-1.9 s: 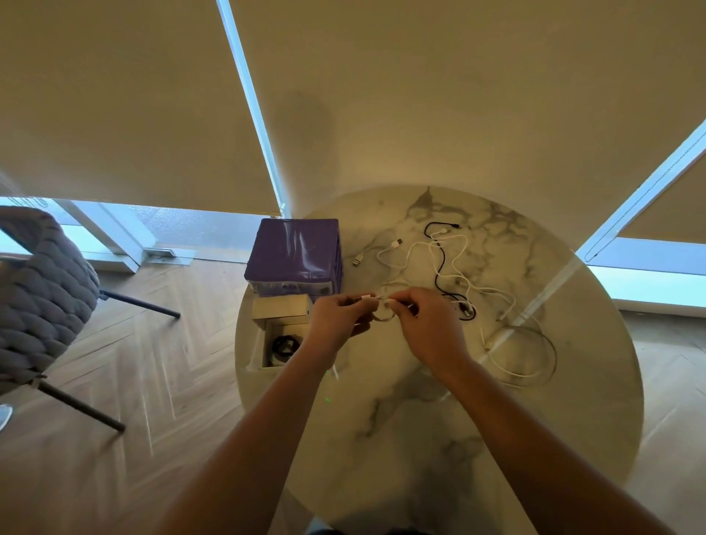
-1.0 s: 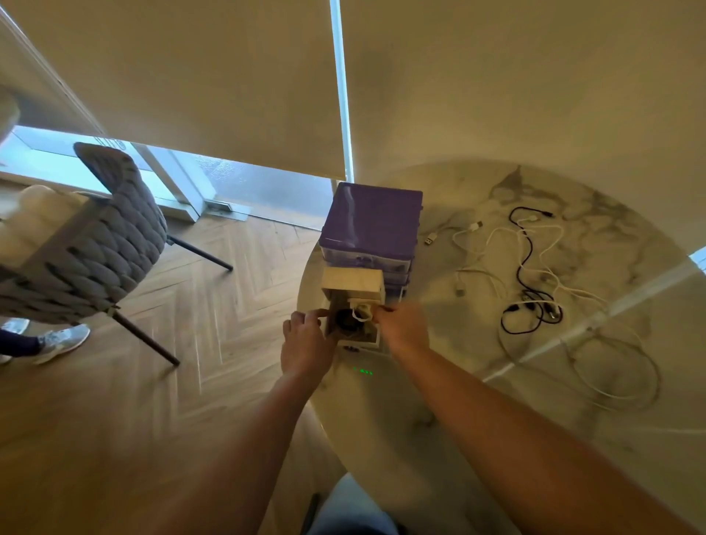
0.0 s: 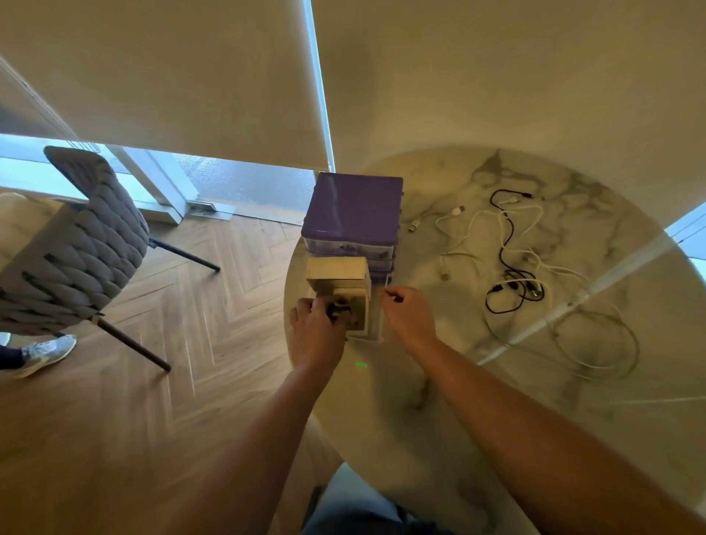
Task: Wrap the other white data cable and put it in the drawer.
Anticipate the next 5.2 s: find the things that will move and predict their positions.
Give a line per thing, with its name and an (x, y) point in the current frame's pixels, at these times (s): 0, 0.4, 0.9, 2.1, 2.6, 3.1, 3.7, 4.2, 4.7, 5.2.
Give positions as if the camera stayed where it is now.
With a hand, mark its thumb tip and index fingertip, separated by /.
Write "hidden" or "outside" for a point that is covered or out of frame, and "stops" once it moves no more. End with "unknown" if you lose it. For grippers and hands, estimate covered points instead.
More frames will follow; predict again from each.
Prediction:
long off-white data cable: (574, 336) (574, 336) (542, 318) (601, 341) (578, 359) (592, 341) (600, 335) (590, 334) (480, 262) (480, 265)
left hand: (343, 309)/(332, 299) (438, 306)/(433, 305) (453, 275)/(453, 265) (523, 269)/(514, 267) (496, 277)/(487, 265) (487, 265)/(483, 280) (497, 230)/(520, 246) (489, 228)/(512, 216) (488, 259)/(512, 281) (490, 239)/(504, 246)
right hand: (380, 291)/(377, 292) (488, 298)/(483, 300) (478, 278)/(478, 271) (554, 257)/(545, 250) (555, 282)/(554, 274) (513, 302)/(504, 287) (543, 274)/(535, 282) (483, 293)/(486, 320) (516, 257)/(529, 256) (535, 246)/(521, 225)

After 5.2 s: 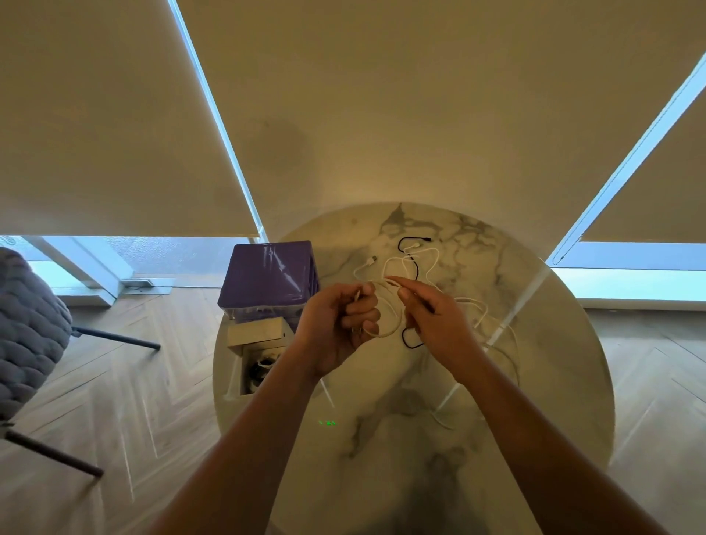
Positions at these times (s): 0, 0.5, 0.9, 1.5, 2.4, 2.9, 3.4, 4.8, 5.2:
long off-white data cable: (382, 309) (388, 300) (364, 293) (376, 310) (370, 274) (364, 275) (360, 306) (371, 308) (380, 309)
left hand: (363, 291)/(370, 295) (374, 282)/(401, 289) (340, 262)/(366, 251) (371, 288)/(391, 289) (341, 254)/(359, 261) (333, 253)/(357, 242) (355, 271)/(364, 255) (357, 286)/(350, 305) (366, 284)/(358, 305)
right hand: (402, 290)/(387, 275) (417, 276)/(406, 271) (385, 320)/(380, 318) (392, 304)/(391, 329) (407, 292)/(392, 286) (391, 321)/(385, 314) (388, 327)/(394, 334) (398, 314)/(400, 272) (391, 294)/(379, 297)

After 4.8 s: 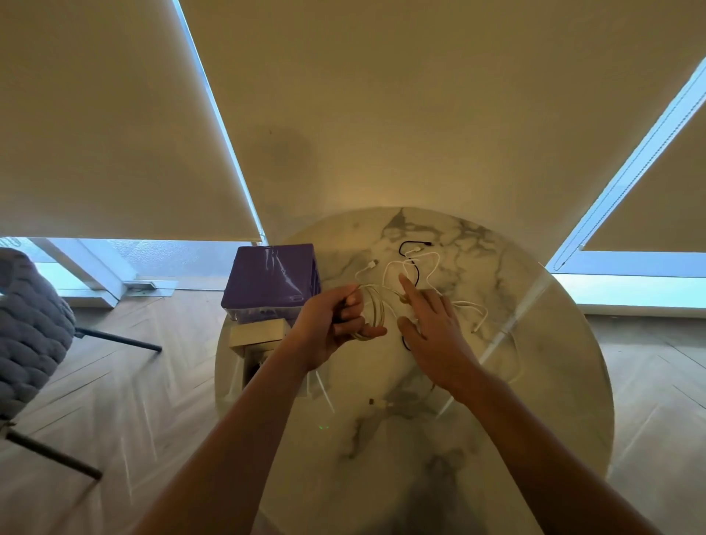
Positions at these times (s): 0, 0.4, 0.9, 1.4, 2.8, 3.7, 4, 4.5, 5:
long off-white data cable: (373, 309) (382, 310) (386, 314) (390, 312) (397, 305) (405, 301) (400, 305) (382, 283) (382, 281)
left hand: (360, 287)/(353, 306) (369, 285)/(360, 305) (373, 289)/(384, 302) (386, 294)/(386, 278) (378, 287)/(392, 277) (375, 301)/(394, 289) (378, 291)/(388, 294) (357, 276)/(366, 277) (354, 276)/(364, 279)
right hand: (400, 315)/(402, 274) (393, 295)/(381, 299) (402, 297)/(394, 309) (406, 295)/(398, 309) (412, 283)/(405, 296) (418, 277)/(411, 294) (413, 282)/(407, 294) (414, 298)/(408, 287) (411, 314)/(407, 304)

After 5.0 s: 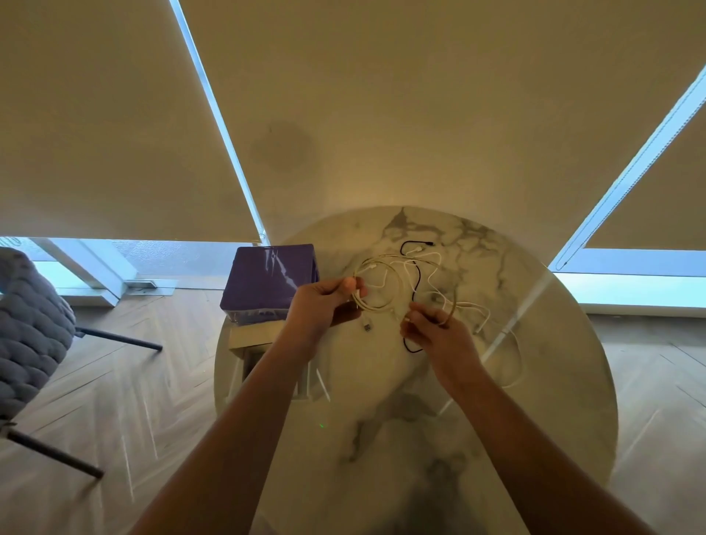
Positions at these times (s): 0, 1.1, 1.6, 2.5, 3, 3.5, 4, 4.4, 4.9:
long off-white data cable: (382, 283) (383, 282) (365, 263) (386, 273) (388, 301) (368, 299) (382, 309) (390, 307) (387, 300)
left hand: (353, 279)/(363, 281) (360, 272)/(370, 271) (339, 246)/(345, 244) (358, 266)/(366, 266) (380, 300)/(381, 295) (362, 270)/(367, 275) (370, 285)/(379, 284) (378, 285)/(383, 283) (371, 278)/(373, 273)
right hand: (411, 316)/(407, 307) (372, 343)/(366, 337) (397, 386)/(406, 382) (397, 290)/(395, 294) (406, 286)/(403, 285) (409, 308)/(401, 303) (428, 285)/(417, 288) (432, 283)/(418, 281) (393, 302)/(389, 296)

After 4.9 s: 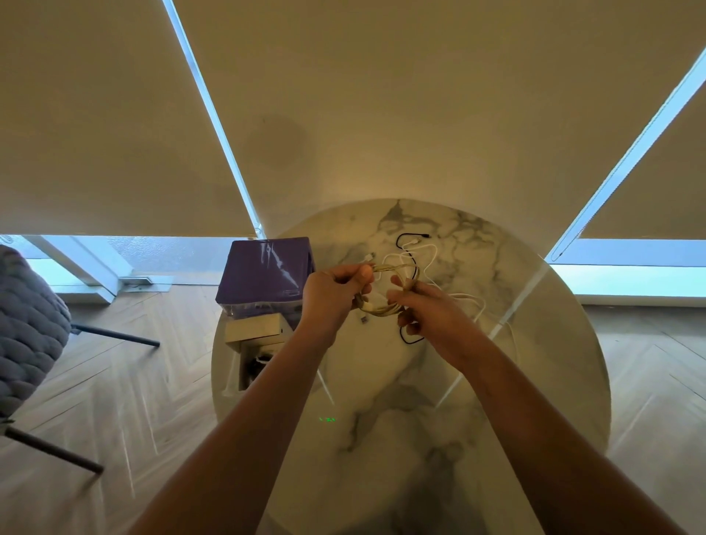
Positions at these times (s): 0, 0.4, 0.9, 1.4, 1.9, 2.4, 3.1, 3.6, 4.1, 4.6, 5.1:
long off-white data cable: (383, 291) (380, 294) (367, 278) (366, 280) (372, 296) (382, 305) (380, 303) (381, 292) (387, 289) (385, 297) (378, 296)
left hand: (366, 269)/(369, 265) (364, 270)/(371, 271) (350, 256)/(354, 250) (359, 251)/(363, 266) (364, 258)/(374, 276) (386, 267)/(389, 287) (372, 268)/(380, 283) (365, 261)/(375, 271) (370, 263)/(380, 279) (384, 273)/(389, 285) (375, 275)/(379, 283)
right hand: (388, 293)/(384, 287) (380, 314)/(402, 273) (382, 336)/(380, 321) (393, 316)/(390, 300) (403, 294)/(402, 287) (410, 285)/(406, 273) (405, 284)/(392, 274) (392, 287)/(387, 282) (393, 297)/(392, 305) (395, 296)/(396, 302) (393, 297)/(393, 295)

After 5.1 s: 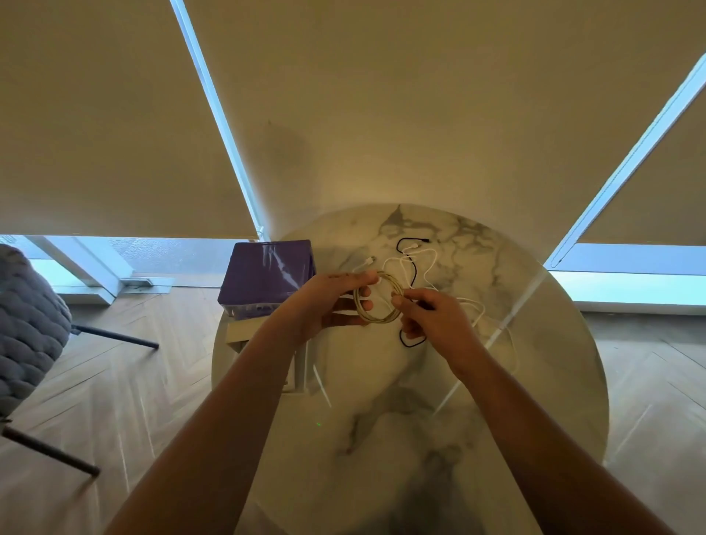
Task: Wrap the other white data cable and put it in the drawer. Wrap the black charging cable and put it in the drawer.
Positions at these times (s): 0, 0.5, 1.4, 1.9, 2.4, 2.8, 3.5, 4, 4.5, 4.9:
long off-white data cable: (378, 298) (374, 299) (308, 355) (272, 363) (262, 358) (266, 360) stops
left hand: (376, 277)/(379, 285) (359, 288)/(365, 286) (288, 354)/(292, 354) (239, 375)/(232, 364) (244, 379)/(235, 363) (244, 377)/(234, 363) (246, 380)/(237, 365) (363, 358)/(363, 360) (397, 343)/(399, 340) (405, 342)/(402, 324)
right hand: (393, 299)/(394, 297) (390, 304)/(392, 290) (320, 351)/(322, 342) (285, 359)/(290, 366) (274, 352)/(280, 356) (266, 374)/(280, 365) (308, 359)/(309, 359) (417, 331)/(412, 333) (422, 332)/(419, 337) (434, 330)/(423, 334)

